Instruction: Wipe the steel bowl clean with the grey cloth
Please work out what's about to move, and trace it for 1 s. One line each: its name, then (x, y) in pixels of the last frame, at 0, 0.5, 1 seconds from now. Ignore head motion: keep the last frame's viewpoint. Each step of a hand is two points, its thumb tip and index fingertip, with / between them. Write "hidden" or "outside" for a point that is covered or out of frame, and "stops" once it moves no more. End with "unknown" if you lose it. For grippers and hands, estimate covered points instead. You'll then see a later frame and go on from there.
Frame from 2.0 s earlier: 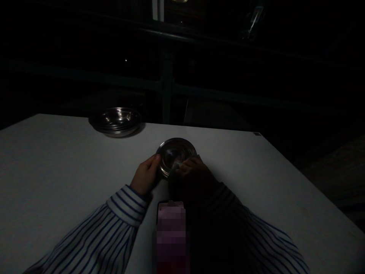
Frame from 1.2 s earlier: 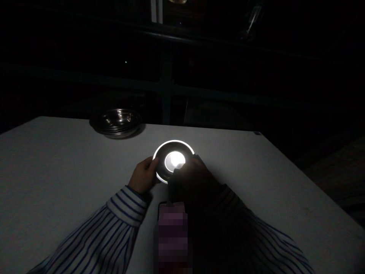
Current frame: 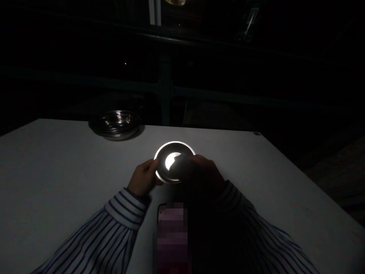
grey cloth: (183, 167) (203, 151) (198, 155)
right hand: (181, 169)/(180, 166) (205, 154)/(201, 148) (201, 153)/(194, 150)

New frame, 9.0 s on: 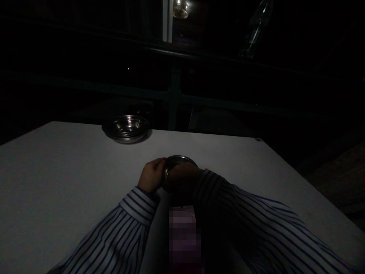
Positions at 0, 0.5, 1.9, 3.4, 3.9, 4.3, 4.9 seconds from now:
left hand: (166, 161)/(170, 161) (167, 161)/(171, 161) (165, 161)/(169, 160) (163, 161)/(168, 159) (157, 162)/(161, 167) (162, 162)/(166, 161) (163, 162)/(166, 161)
right hand: (170, 180)/(169, 179) (171, 174)/(168, 173) (171, 170)/(171, 168) (172, 180)/(168, 178) (170, 172)/(168, 172) unknown

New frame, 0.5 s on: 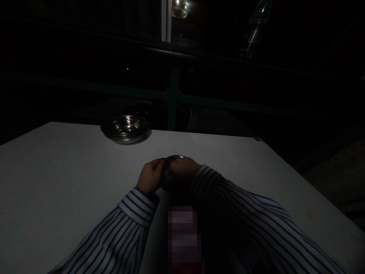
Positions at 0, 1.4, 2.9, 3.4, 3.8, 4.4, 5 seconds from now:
left hand: (166, 160)/(170, 160) (164, 160)/(168, 159) (162, 160)/(167, 158) (156, 161)/(160, 166) (161, 161)/(166, 160) stops

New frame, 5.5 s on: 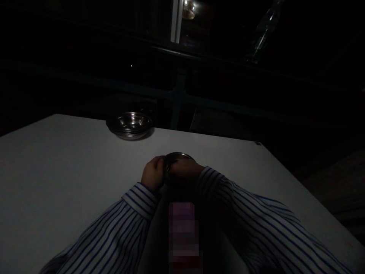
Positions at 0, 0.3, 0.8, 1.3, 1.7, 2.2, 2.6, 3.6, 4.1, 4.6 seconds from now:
grey cloth: (169, 171) (169, 173) (175, 165) (172, 162) (171, 166) (168, 171) (169, 169) (167, 172) (167, 174) hidden

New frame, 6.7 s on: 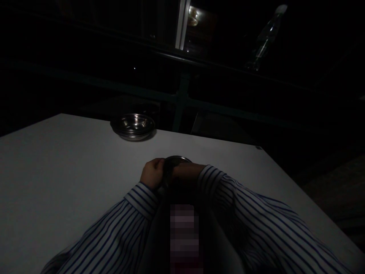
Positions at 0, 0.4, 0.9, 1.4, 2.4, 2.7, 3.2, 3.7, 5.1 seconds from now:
left hand: (164, 159)/(166, 161) (162, 160)/(165, 162) (165, 158)/(163, 165) (164, 160)/(168, 161) (164, 160)/(168, 161) (163, 160)/(167, 161) (160, 161)/(164, 161) (162, 158)/(165, 158) (159, 156)/(160, 166)

